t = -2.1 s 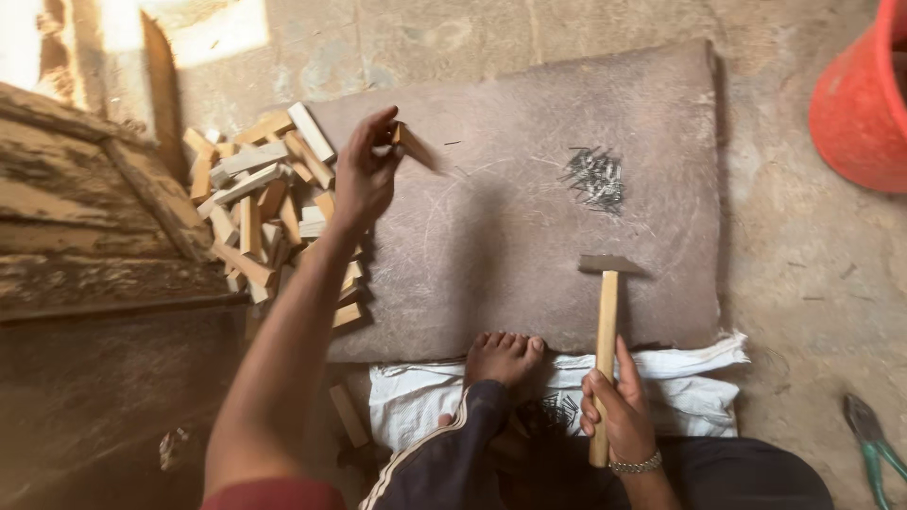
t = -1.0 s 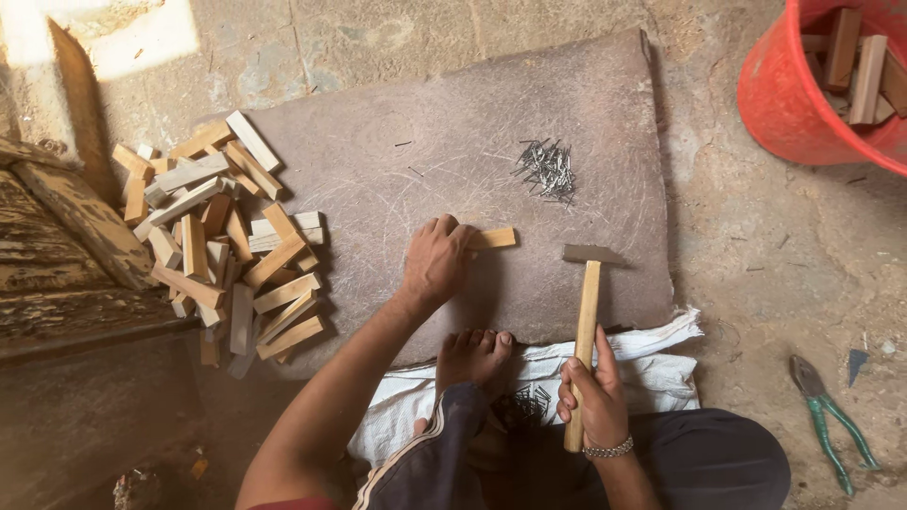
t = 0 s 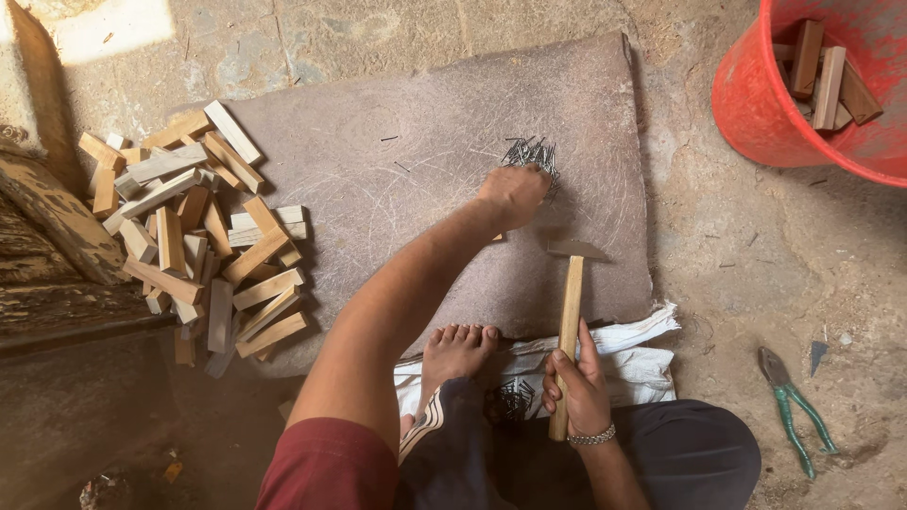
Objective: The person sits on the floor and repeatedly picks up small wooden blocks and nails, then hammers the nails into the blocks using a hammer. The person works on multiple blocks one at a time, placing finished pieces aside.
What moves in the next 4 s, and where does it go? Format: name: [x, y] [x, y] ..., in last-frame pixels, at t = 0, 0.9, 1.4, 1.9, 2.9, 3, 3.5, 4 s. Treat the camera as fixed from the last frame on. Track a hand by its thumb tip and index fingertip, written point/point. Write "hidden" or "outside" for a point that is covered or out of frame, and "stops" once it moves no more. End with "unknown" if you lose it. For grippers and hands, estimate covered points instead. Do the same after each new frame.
hammer with wooden handle: [570, 320] [570, 321] [544, 298] [552, 310] [548, 308] [533, 285] [548, 264] [529, 281]
small wooden block: [493, 237] [493, 237] [493, 237] [447, 234] [447, 236] [444, 235] [440, 238] [432, 236]
left hand: [527, 195]/[533, 190] [541, 194]/[546, 179] [467, 235]/[472, 229] [472, 229]/[483, 221] [483, 230]/[488, 217] [485, 229]/[476, 197] [482, 233]/[460, 184] [476, 240]/[467, 194]
right hand: [558, 354]/[577, 316] [559, 355]/[579, 317] [530, 345]/[556, 307] [539, 354]/[564, 311] [543, 349]/[559, 311] [533, 339]/[549, 301] [542, 328]/[562, 288] [524, 327]/[544, 286]

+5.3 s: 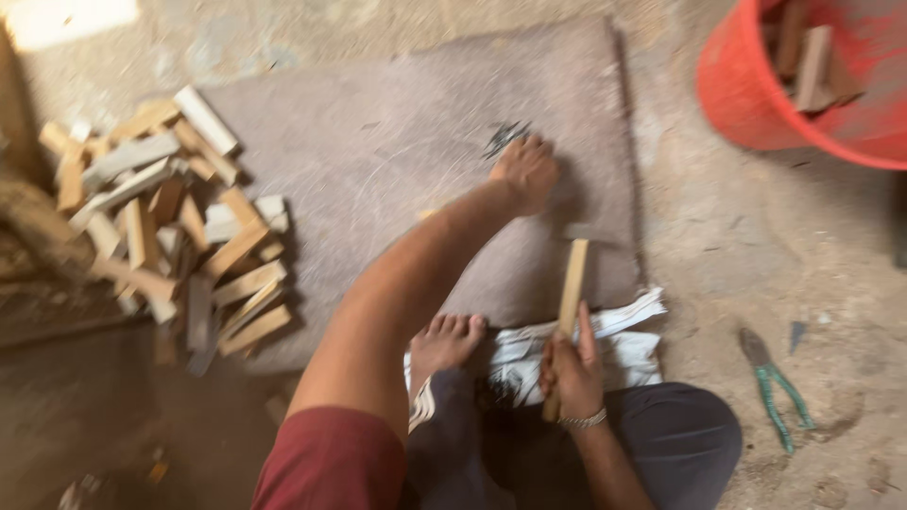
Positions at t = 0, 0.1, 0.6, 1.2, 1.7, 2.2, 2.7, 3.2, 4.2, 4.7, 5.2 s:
hammer with wooden handle: [570, 305] [566, 309] [532, 300] [541, 307] [541, 312] [526, 259] [570, 279] [546, 300] [544, 314] [544, 313] [554, 314]
small wooden block: [235, 249] [235, 249] [235, 249] [235, 249] [235, 249] [235, 249] [235, 249] [235, 249] [235, 249] [267, 217] [461, 246]
left hand: [540, 196]/[544, 175] [531, 201]/[533, 184] [442, 220]/[445, 209] [473, 204]/[475, 197] [477, 205]/[477, 197] [477, 212]/[458, 170] [473, 219]/[456, 174] [448, 233]/[460, 189] [317, 225]/[322, 212] [274, 210]/[272, 201] [459, 252]/[475, 226]
right hand: [558, 336]/[580, 302] [555, 340]/[576, 308] [521, 341]/[544, 303] [531, 347]/[554, 307] [532, 351]/[552, 311] [517, 311]/[540, 270] [537, 326]/[579, 289] [530, 339]/[557, 298] [539, 345]/[554, 308] [540, 341]/[555, 305] [548, 340]/[564, 305]

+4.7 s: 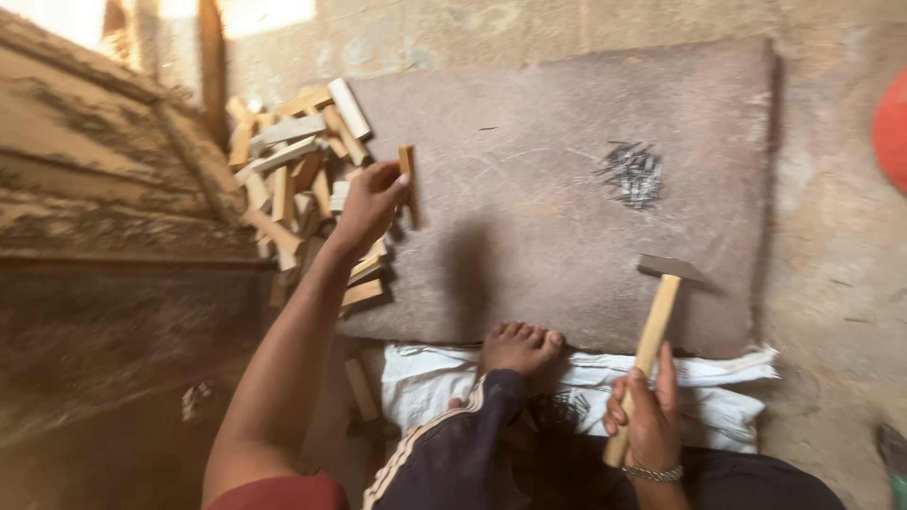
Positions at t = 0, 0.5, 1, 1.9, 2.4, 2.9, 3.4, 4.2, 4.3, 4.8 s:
hammer with wooden handle: [649, 344] [660, 348] [662, 348] [659, 345] [625, 326] [649, 363] [652, 363] [626, 295] [658, 290] [633, 319]
small wooden block: [408, 184] [575, 252] [573, 248] [573, 248] [573, 248] [555, 246] stops
left hand: [414, 180]/[414, 172] [571, 258]/[594, 236] [611, 174]/[606, 171] [621, 168]/[616, 162] [568, 240]/[574, 232] [590, 239]/[595, 230] [589, 237]/[593, 231] [586, 245]/[582, 196] [584, 248]/[581, 194] [583, 246]/[592, 204]
right hand: [637, 371]/[663, 339] [646, 373]/[675, 342] [645, 376]/[677, 345] [632, 377]/[675, 347] [601, 361]/[638, 325] [636, 396]/[662, 359] [643, 394]/[661, 355] [607, 343]/[641, 307] [632, 357]/[675, 326] [611, 364]/[648, 331]

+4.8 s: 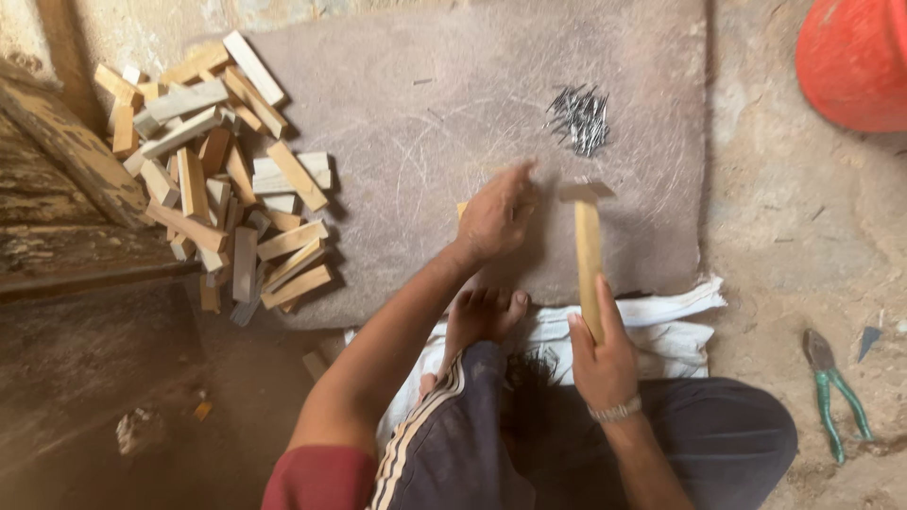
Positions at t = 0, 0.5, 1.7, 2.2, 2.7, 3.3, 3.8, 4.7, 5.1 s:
hammer with wooden handle: [590, 269] [625, 295] [624, 294] [582, 290] [587, 296] [594, 302] [573, 258] [577, 253] [624, 298]
small wooden block: [495, 205] [476, 217] [513, 200] [513, 200] [486, 198] [489, 197] [487, 198] [488, 193] [515, 173]
left hand: [530, 203]/[535, 157] [467, 206]/[466, 187] [568, 148]/[567, 156] [505, 175]/[502, 164] [520, 189]/[520, 186] [524, 186]/[524, 177] [521, 197]/[510, 154] [505, 203]/[501, 152] [512, 195]/[500, 186]
right hand: [574, 317]/[605, 279] [602, 331]/[639, 296] [601, 329]/[640, 293] [567, 327]/[596, 289] [570, 338]/[601, 297] [575, 341]/[607, 301] [567, 318]/[593, 278] [560, 300]/[587, 265] [605, 331]/[636, 296]

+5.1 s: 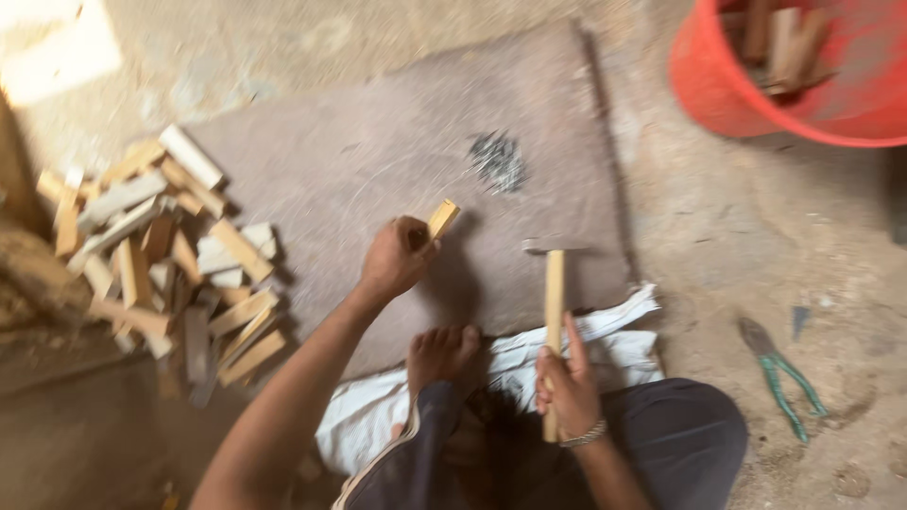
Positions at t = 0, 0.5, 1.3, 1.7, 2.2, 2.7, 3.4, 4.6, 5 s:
hammer with wooden handle: [554, 320] [542, 315] [544, 317] [564, 310] [568, 317] [525, 308] [545, 322] [498, 284] [517, 288]
small wooden block: [242, 251] [242, 251] [368, 224] [443, 242] [445, 247] [445, 247] [425, 243] stops
left hand: [435, 244]/[424, 237] [580, 199]/[571, 159] [346, 247]/[371, 242] [431, 261]/[430, 248] [479, 203]/[474, 203] [430, 239]/[432, 232] [457, 233]/[460, 221] [457, 239]/[433, 194] [451, 253]/[432, 196]
right hand: [542, 354]/[566, 316] [536, 349]/[554, 307] [539, 349]/[555, 310] [555, 341]/[576, 304] [558, 347]/[581, 310] [513, 347]/[537, 304] [553, 356]/[550, 314] [507, 336]/[526, 291] [512, 334]/[533, 295]

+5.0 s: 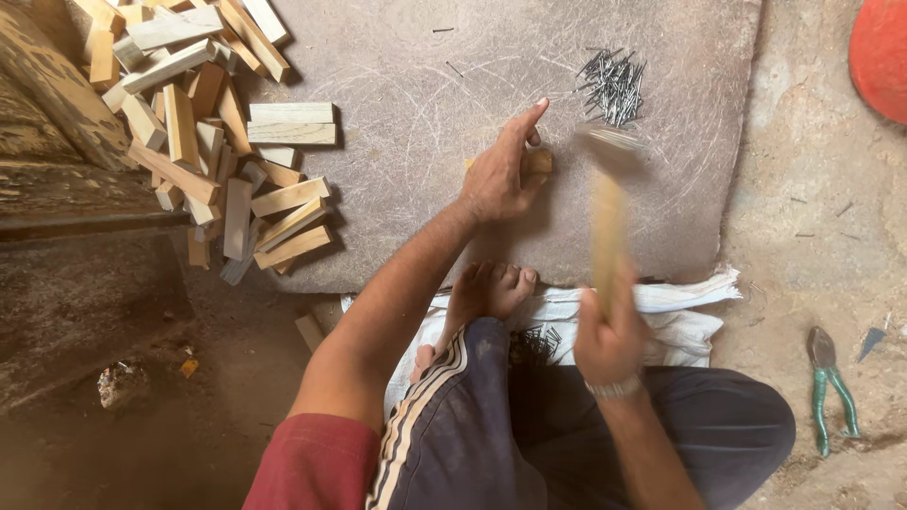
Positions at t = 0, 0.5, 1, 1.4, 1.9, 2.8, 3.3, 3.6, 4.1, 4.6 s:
hammer with wooden handle: [609, 234] [631, 268] [647, 263] [659, 267] [658, 269] [617, 268] [617, 268] [612, 255] [589, 211] [581, 214]
small wooden block: [509, 164] [496, 144] [499, 165] [521, 164] [549, 164] [507, 155] stops
left hand: [536, 176]/[541, 101] [512, 126]/[500, 101] [484, 169]/[497, 147] [586, 141]/[596, 121] [607, 127]/[635, 111] [543, 144]/[544, 137] [548, 143]/[547, 139] [548, 153]/[554, 142] [545, 159]/[530, 103] [531, 164]/[530, 113]
right hand: [589, 283]/[625, 246] [610, 315]/[645, 280] [620, 309]/[655, 275] [632, 303]/[666, 271] [630, 305]/[668, 274] [599, 311]/[623, 272] [601, 311]/[623, 274] [595, 302]/[635, 260] [579, 274]/[611, 228] [578, 274]/[599, 238]

